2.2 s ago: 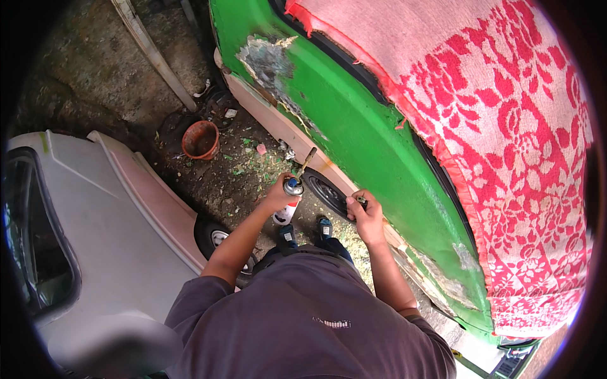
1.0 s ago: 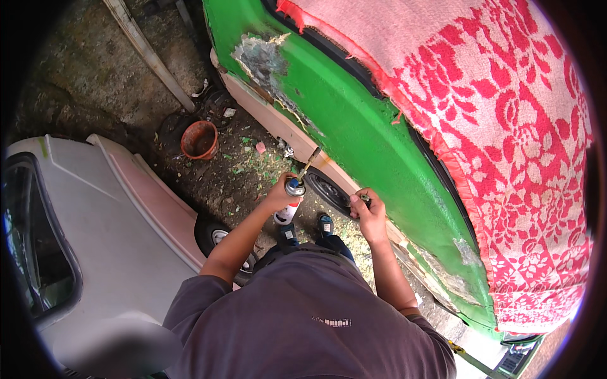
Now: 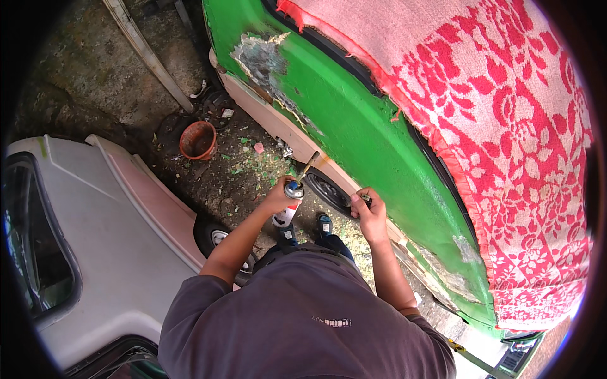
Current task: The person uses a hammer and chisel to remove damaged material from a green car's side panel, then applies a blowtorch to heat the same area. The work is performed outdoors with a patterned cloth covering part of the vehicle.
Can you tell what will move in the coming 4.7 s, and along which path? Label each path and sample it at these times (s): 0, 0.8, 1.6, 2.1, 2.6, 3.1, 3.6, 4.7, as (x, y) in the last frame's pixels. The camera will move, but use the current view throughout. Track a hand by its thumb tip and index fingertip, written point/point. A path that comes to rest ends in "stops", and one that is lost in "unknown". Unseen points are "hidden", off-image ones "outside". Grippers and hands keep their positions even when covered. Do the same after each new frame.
blowtorch on white and red gas canister: (291, 194) (281, 172) (272, 164) (261, 160) (251, 155) (235, 132) (237, 126) (236, 125)
small dark lighter: (366, 199) (363, 200) (356, 173) (333, 164) (311, 158) (301, 150) (296, 145) (297, 145)
left hand: (299, 203)/(294, 180) (289, 178)/(279, 157) (281, 169)/(266, 149) (269, 166)/(260, 145) (257, 163)/(253, 142) (242, 138)/(234, 119) (241, 130)/(235, 111) (241, 130)/(236, 111)
right hand: (353, 196)/(354, 199) (350, 195)/(352, 198) (341, 174)/(343, 176) (318, 165)/(322, 168) (296, 155)/(301, 159) (285, 148)/(290, 152) (281, 143)/(285, 148) (282, 143)/(286, 148)

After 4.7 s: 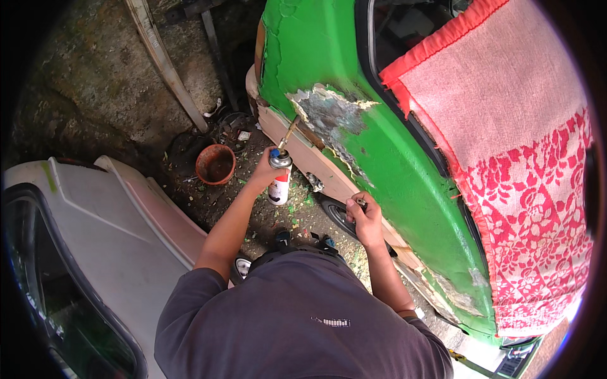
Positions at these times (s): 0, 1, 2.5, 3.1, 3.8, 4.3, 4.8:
blowtorch on white and red gas canister: (280, 165) (278, 163) (280, 169) (276, 161) (274, 155) stops
left hand: (286, 171)/(278, 149) (285, 170)/(277, 149) (287, 175)/(277, 155) (283, 167)/(272, 146) (281, 160)/(269, 139) stops

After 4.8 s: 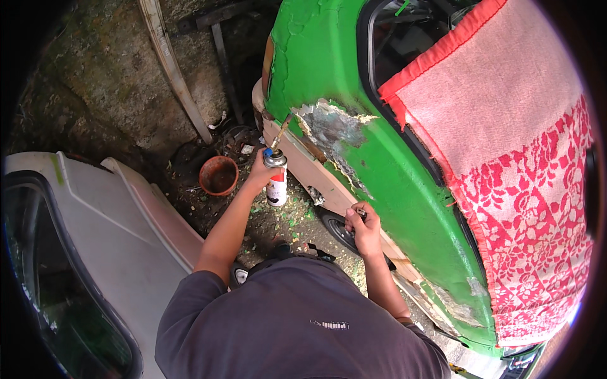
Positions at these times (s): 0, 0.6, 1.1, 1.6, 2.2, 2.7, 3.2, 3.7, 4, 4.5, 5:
blowtorch on white and red gas canister: (276, 165) (283, 165) (286, 166) (285, 166) (284, 166) (284, 168) (284, 167) (285, 167) (288, 166) (295, 162) (298, 165)
left hand: (282, 170)/(273, 150) (289, 172)/(279, 148) (292, 174)/(283, 151) (291, 174)/(283, 150) (291, 173)/(281, 150) (292, 174)/(282, 151) (291, 173)/(282, 150) (293, 173)/(282, 150) (294, 173)/(284, 150) (302, 171)/(293, 145) (304, 173)/(296, 147)

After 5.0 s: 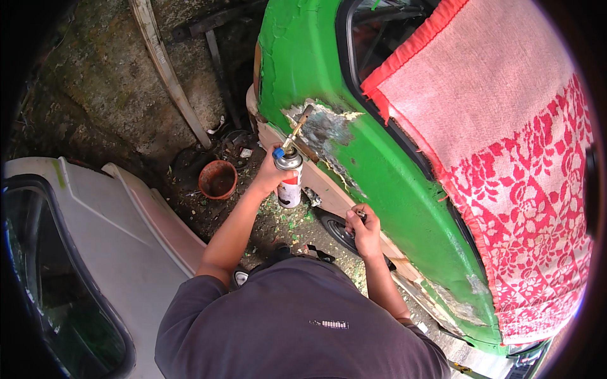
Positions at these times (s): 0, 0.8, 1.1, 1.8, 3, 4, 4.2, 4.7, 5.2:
blowtorch on white and red gas canister: (288, 165) (295, 171) (298, 194) (317, 221) (304, 213) (302, 210) (306, 215) (317, 235) (336, 253)
small dark lighter: (361, 216) (365, 222) (373, 229) (401, 253) (379, 252) (380, 248) (380, 249) (393, 261) (427, 279)
left hand: (295, 173)/(287, 148) (302, 182)/(294, 153) (305, 205)/(296, 179) (323, 229)/(313, 210) (309, 220)/(301, 198) (309, 217)/(301, 194) (312, 222)/(304, 200) (320, 244)/(317, 222) (341, 260)/(334, 240)
right hand: (348, 212)/(350, 214) (353, 217)/(355, 220) (361, 224)/(362, 228) (391, 250)/(391, 252) (369, 249)/(370, 251) (370, 246)/(370, 247) (370, 246)/(371, 247) (383, 256)/(383, 258) (419, 276)/(417, 276)

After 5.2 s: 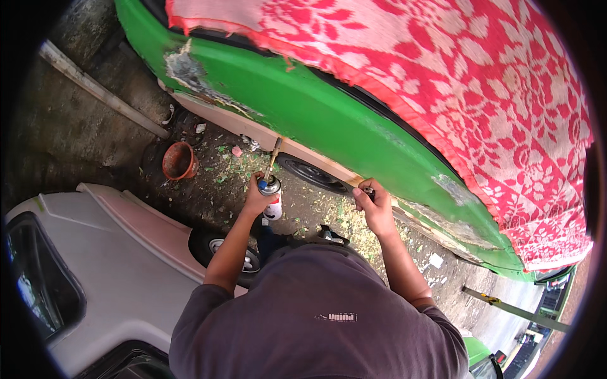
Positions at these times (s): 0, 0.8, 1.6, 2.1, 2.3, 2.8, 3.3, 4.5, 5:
blowtorch on white and red gas canister: (270, 189) (385, 232) (449, 261) (458, 260) (460, 264) (462, 266) (461, 266) (460, 267) (467, 266)
small dark lighter: (370, 192) (452, 263) (491, 280) (501, 278) (504, 277) (503, 283) stops
left hand: (278, 195)/(264, 175) (383, 246)/(391, 222) (448, 270)/(452, 252) (457, 269)/(460, 253) (459, 270)/(462, 256) (462, 271)/(464, 258) (462, 271)/(462, 258) (461, 272)/(461, 259) (468, 272)/(468, 257)
right hand: (355, 190)/(357, 191) (449, 254)/(446, 258) (490, 275)/(488, 278) (499, 274)/(498, 276) (502, 275)/(500, 276) (501, 280)/(500, 281) stops

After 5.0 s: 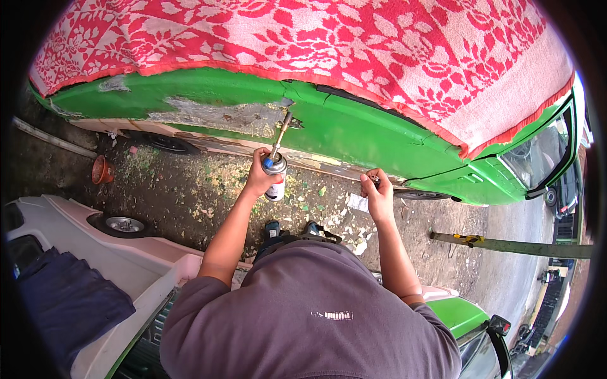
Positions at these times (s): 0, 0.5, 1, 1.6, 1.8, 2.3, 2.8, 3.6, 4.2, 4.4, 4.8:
blowtorch on white and red gas canister: (275, 167) (276, 163) (283, 172) (283, 174) (285, 175) (288, 172) (289, 178) (289, 184) stops
left hand: (284, 175)/(271, 151) (284, 174)/(270, 151) (291, 180)/(279, 159) (291, 184)/(279, 162) (294, 184)/(281, 163) (297, 179)/(282, 159) (298, 185)/(285, 165) (297, 190)/(284, 173) stops

